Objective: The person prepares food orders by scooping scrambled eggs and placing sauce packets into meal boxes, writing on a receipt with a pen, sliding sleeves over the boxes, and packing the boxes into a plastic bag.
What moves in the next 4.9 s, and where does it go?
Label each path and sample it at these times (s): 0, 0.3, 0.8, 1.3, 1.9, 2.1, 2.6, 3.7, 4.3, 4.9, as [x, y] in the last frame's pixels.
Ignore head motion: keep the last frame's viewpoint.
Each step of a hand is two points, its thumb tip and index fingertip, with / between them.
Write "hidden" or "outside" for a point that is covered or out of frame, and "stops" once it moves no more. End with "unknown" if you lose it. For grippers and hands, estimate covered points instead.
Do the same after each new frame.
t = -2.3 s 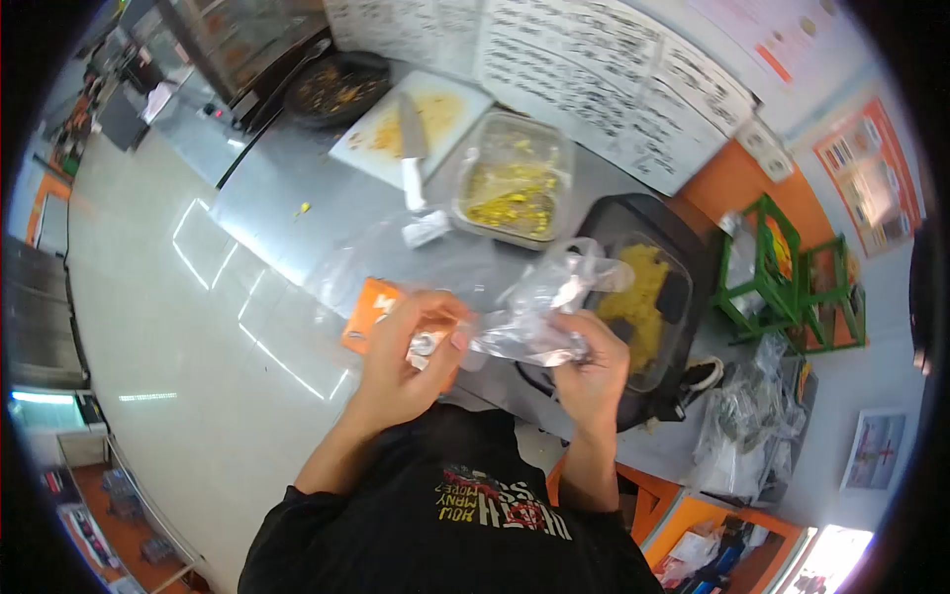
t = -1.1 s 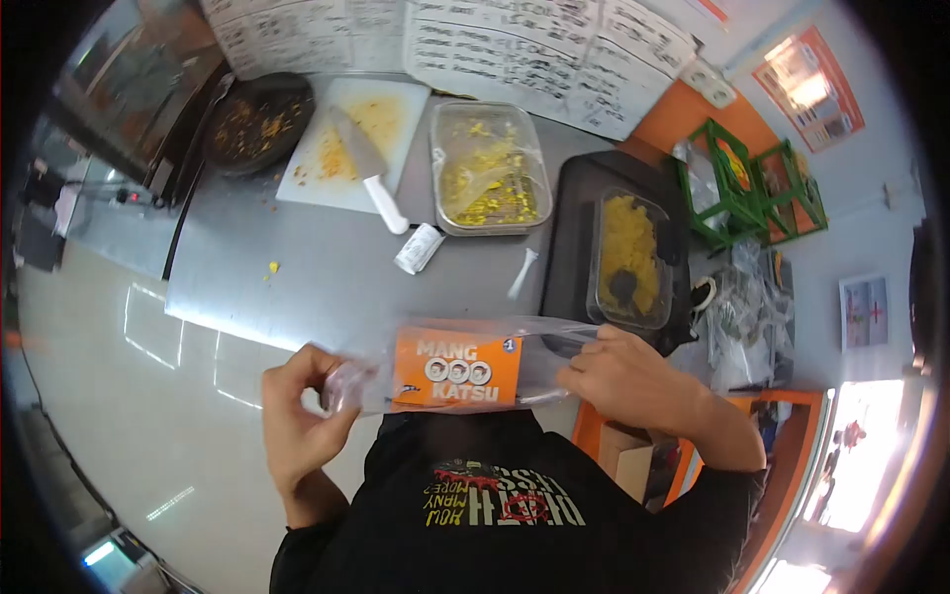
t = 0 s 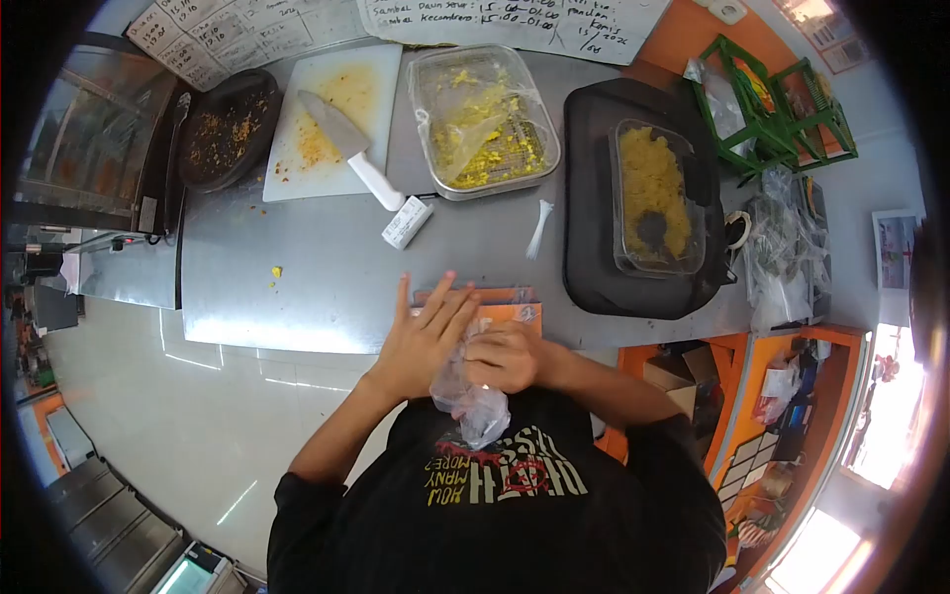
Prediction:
clear plastic bag: [472, 386] [448, 382] [451, 355] [541, 431] [609, 412] [540, 423] [424, 322] [476, 344] [458, 331] [461, 332]
orange-sleeved meal box stack: [482, 327] [476, 323] [490, 323] [565, 404] [642, 397] [585, 406] [483, 297] [480, 312] [454, 315] [459, 315]
bundle of white ties: [540, 229] [540, 229] [540, 229] [540, 229] [540, 229] [540, 229] [540, 229] [540, 229] [518, 212] [517, 226]
left hand: [461, 350]/[476, 300] [488, 352]/[510, 311] [511, 339]/[531, 295] [591, 422]/[633, 379] [475, 364]/[441, 400] [513, 404]/[432, 405] [416, 342]/[403, 328] [452, 339]/[453, 328] [454, 348]/[459, 317] [447, 347]/[456, 321]
right hand: [472, 377]/[477, 369] [465, 382]/[447, 367] [450, 372]/[428, 331] [565, 311]/[519, 318] [658, 463]/[737, 452] [703, 438]/[694, 299] [599, 347]/[579, 268] [545, 290]/[535, 289] [553, 222]/[549, 216] [558, 228]/[558, 221]

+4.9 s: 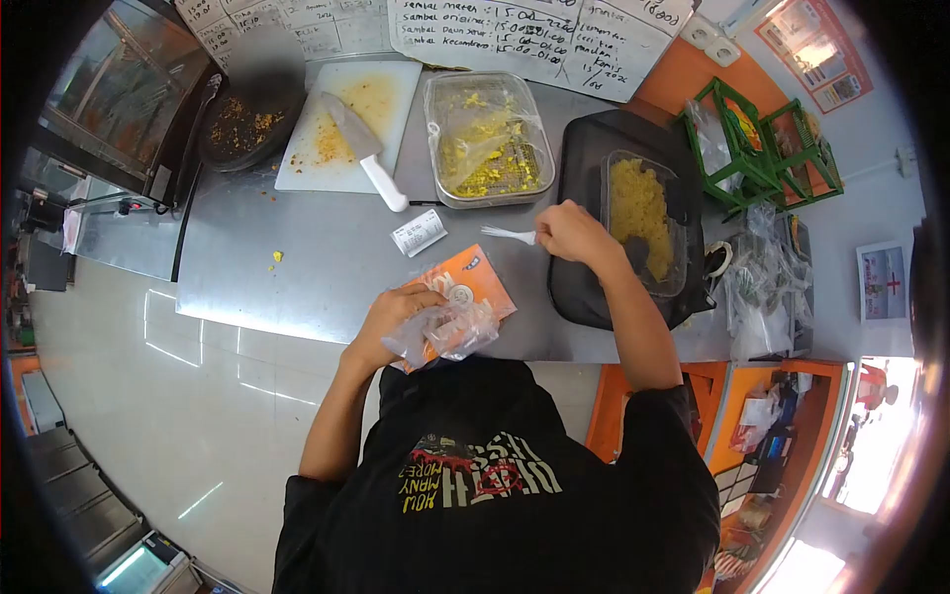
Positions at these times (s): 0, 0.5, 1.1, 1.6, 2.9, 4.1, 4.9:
clear plastic bag: [450, 321] [436, 290] [442, 325] [438, 320] [444, 323] [447, 322] [489, 269]
orange-sleeved meal box stack: [450, 303] [447, 306] [438, 293] [476, 276] stops
single white tie: hidden [503, 339] [446, 308] [435, 296] [450, 310] [447, 304] hidden
left hand: [434, 334]/[446, 310] [448, 302]/[442, 295] [435, 342]/[440, 312] [429, 328]/[433, 302] [432, 319]/[437, 306] [443, 313]/[441, 304] [408, 252]/[398, 228]
right hand: [547, 239]/[547, 234] [535, 318]/[531, 309] [452, 309]/[454, 295] [438, 303]/[440, 291] [456, 316]/[470, 301] [457, 310]/[455, 299] [529, 285]/[545, 279]

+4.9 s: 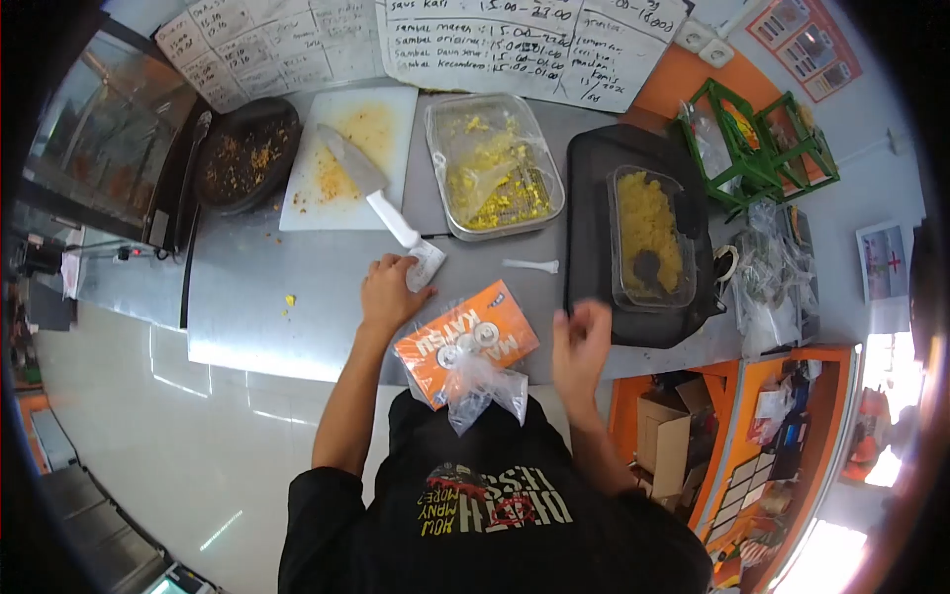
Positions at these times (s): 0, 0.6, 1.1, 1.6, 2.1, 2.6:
white paper receipt: [423, 264] [395, 320] [428, 389] [440, 334] [446, 300] [441, 320]
left hand: [426, 289]/[413, 266] [403, 337]/[401, 329] [407, 419]/[421, 374] [457, 287]/[460, 250] [433, 239]/[428, 221] [445, 349]/[462, 328]
right hand: [553, 318]/[568, 311] [621, 308]/[626, 297] [442, 370]/[438, 351] [442, 362]/[449, 354] [451, 367]/[464, 347] [464, 363]/[474, 343]

